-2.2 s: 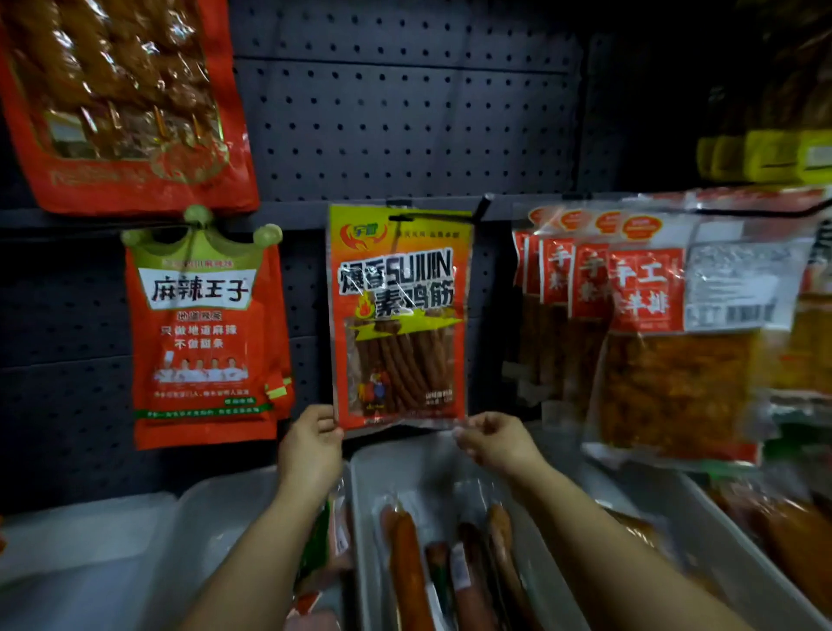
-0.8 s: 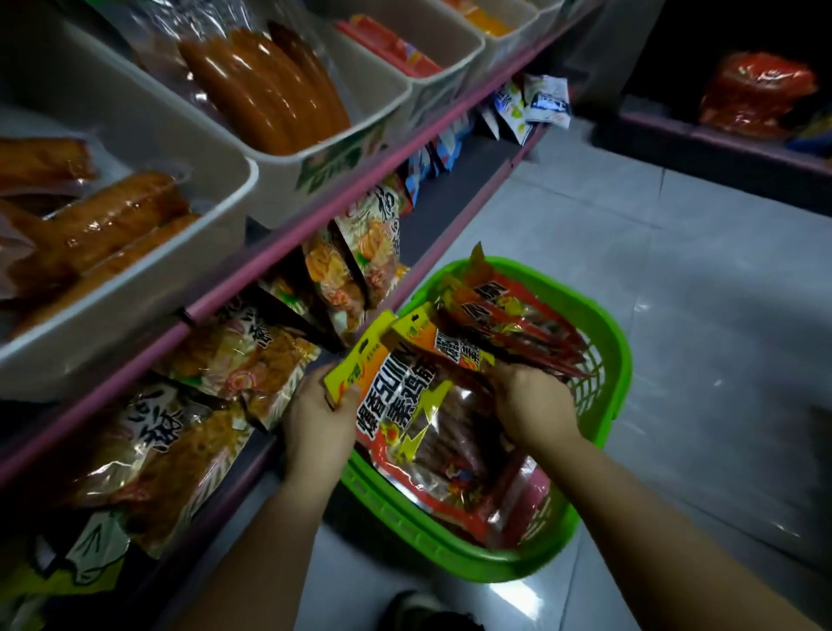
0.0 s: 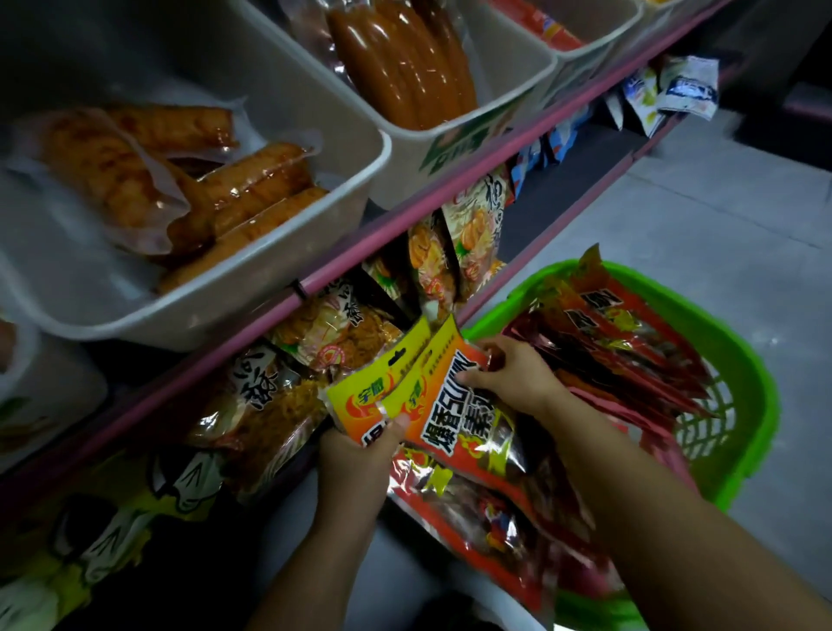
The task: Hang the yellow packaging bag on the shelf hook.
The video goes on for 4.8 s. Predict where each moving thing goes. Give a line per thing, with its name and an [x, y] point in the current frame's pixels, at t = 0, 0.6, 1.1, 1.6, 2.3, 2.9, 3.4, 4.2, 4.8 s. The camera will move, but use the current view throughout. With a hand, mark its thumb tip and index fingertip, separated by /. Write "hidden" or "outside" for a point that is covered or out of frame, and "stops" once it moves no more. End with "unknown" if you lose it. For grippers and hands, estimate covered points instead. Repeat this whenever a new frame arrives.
yellow and red snack bag: [429, 488] outside hidden hidden hidden hidden hidden hidden hidden
yellow and red snack bag: [481, 436] [323, 337] hidden hidden hidden hidden hidden hidden hidden
right hand: [453, 378]/[472, 354] [259, 53]/[324, 66] unknown

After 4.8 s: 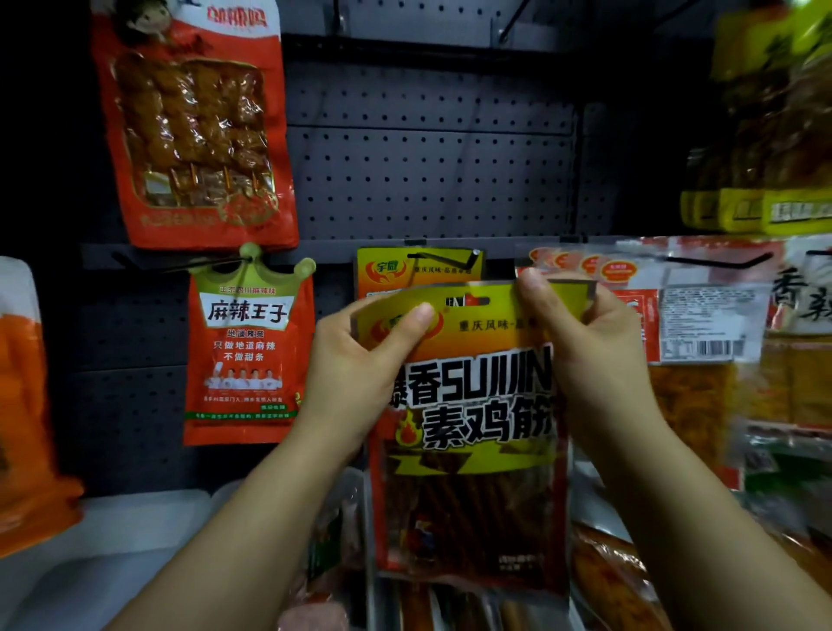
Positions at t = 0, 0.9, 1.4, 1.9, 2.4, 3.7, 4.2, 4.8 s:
yellow and red snack bag: [471, 436] [457, 403] [429, 354] [415, 344] [412, 343] hidden hidden hidden
left hand: [437, 307]/[436, 305] [413, 298]/[408, 285] [382, 306]/[374, 309] [376, 315]/[369, 315] [358, 408]/[349, 395] outside outside outside
right hand: [530, 274]/[518, 297] [499, 300]/[500, 307] [472, 322]/[469, 340] [453, 334]/[455, 350] [449, 421]/[464, 428] outside outside outside

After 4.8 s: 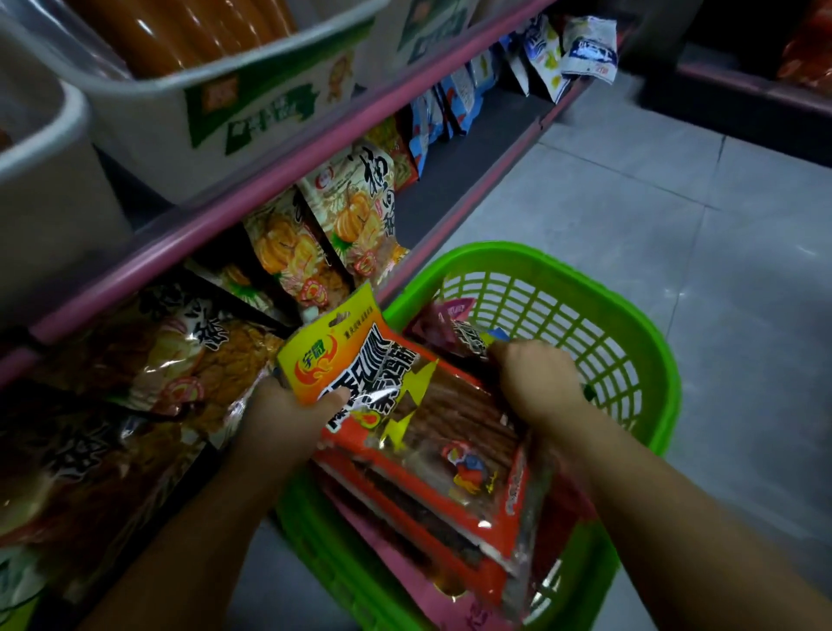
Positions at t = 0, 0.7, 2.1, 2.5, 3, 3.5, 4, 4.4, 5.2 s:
yellow and red snack bag: [410, 520] [318, 540] hidden hidden hidden hidden hidden hidden hidden
yellow and red snack bag: [410, 416] [365, 526] hidden hidden hidden hidden hidden hidden hidden
yellow and red snack bag: [487, 351] [428, 423] hidden hidden hidden hidden hidden hidden hidden
left hand: [347, 391]/[331, 380] [282, 376]/[267, 351] unknown
right hand: [499, 358]/[495, 359] [371, 406]/[398, 349] unknown

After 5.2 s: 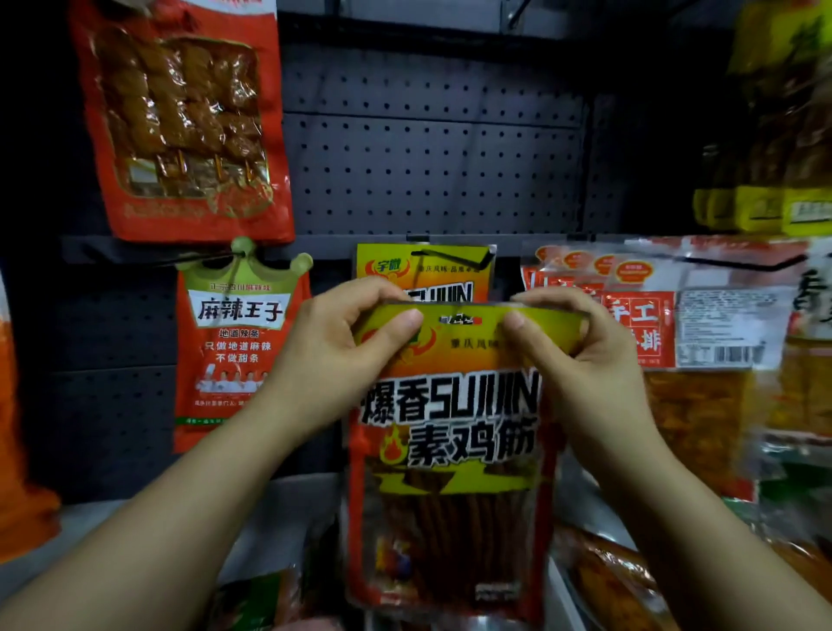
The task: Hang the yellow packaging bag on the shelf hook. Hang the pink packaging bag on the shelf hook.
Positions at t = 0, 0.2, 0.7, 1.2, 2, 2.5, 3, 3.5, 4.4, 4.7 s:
yellow and red snack bag: [455, 458] [454, 462] [466, 418] [447, 394] [421, 353] [418, 344] [389, 335] stops
left hand: [424, 311]/[420, 318] [442, 283]/[435, 294] [440, 252]/[432, 272] [387, 322]/[384, 310] [383, 354]/[355, 328] [372, 443]/[357, 409] [549, 567]/[562, 575] outside outside outside
right hand: [512, 311]/[512, 311] [543, 269]/[548, 281] [524, 233]/[539, 240] [505, 327]/[502, 344] [466, 338]/[488, 331] [480, 438]/[472, 431] [642, 607]/[630, 605] outside outside outside

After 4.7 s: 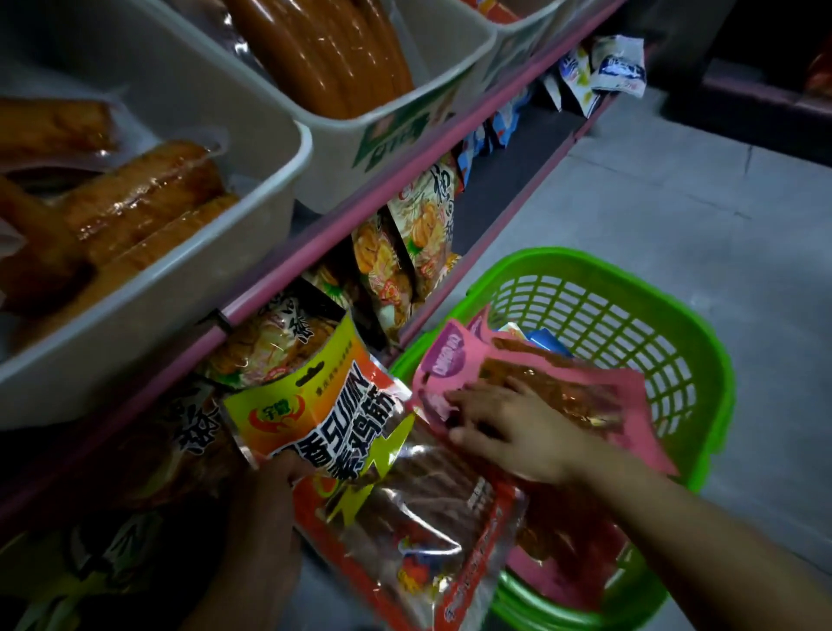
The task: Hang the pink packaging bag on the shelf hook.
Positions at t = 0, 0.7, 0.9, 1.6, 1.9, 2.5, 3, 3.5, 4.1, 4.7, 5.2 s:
pink snack bag: [546, 397] [556, 435] [648, 387] hidden hidden hidden hidden hidden hidden hidden hidden
left hand: [313, 473]/[312, 474] [326, 403]/[330, 420] [249, 289]/[288, 320] unknown
right hand: [453, 433]/[458, 434] [524, 304]/[527, 307] [695, 164]/[680, 219] unknown

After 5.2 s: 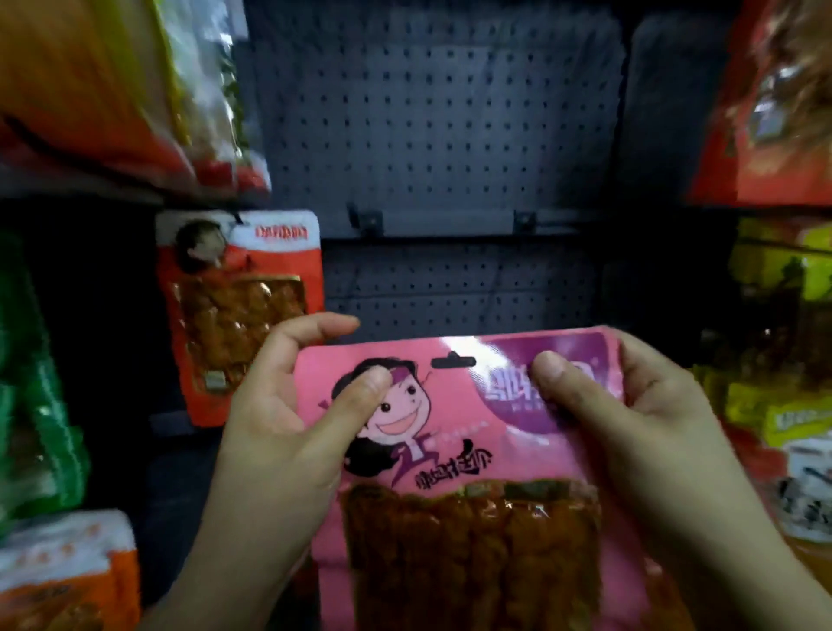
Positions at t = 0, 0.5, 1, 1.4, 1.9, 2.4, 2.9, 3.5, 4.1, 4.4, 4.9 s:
pink snack bag: [468, 501] [322, 214] [349, 343] [384, 332] [377, 302] [366, 306] [377, 290] hidden hidden hidden hidden
left hand: [383, 383]/[357, 326] [276, 201]/[241, 152] [292, 267]/[274, 221] [304, 281]/[284, 251] [317, 276]/[312, 266] [320, 261]/[304, 267] [412, 341]/[397, 334] outside outside outside outside
right hand: [547, 373]/[535, 372] [424, 150]/[440, 191] [420, 236]/[431, 259] [418, 258]/[428, 267] [431, 279]/[424, 281] [423, 272]/[425, 293] [524, 359]/[520, 356] outside outside outside outside

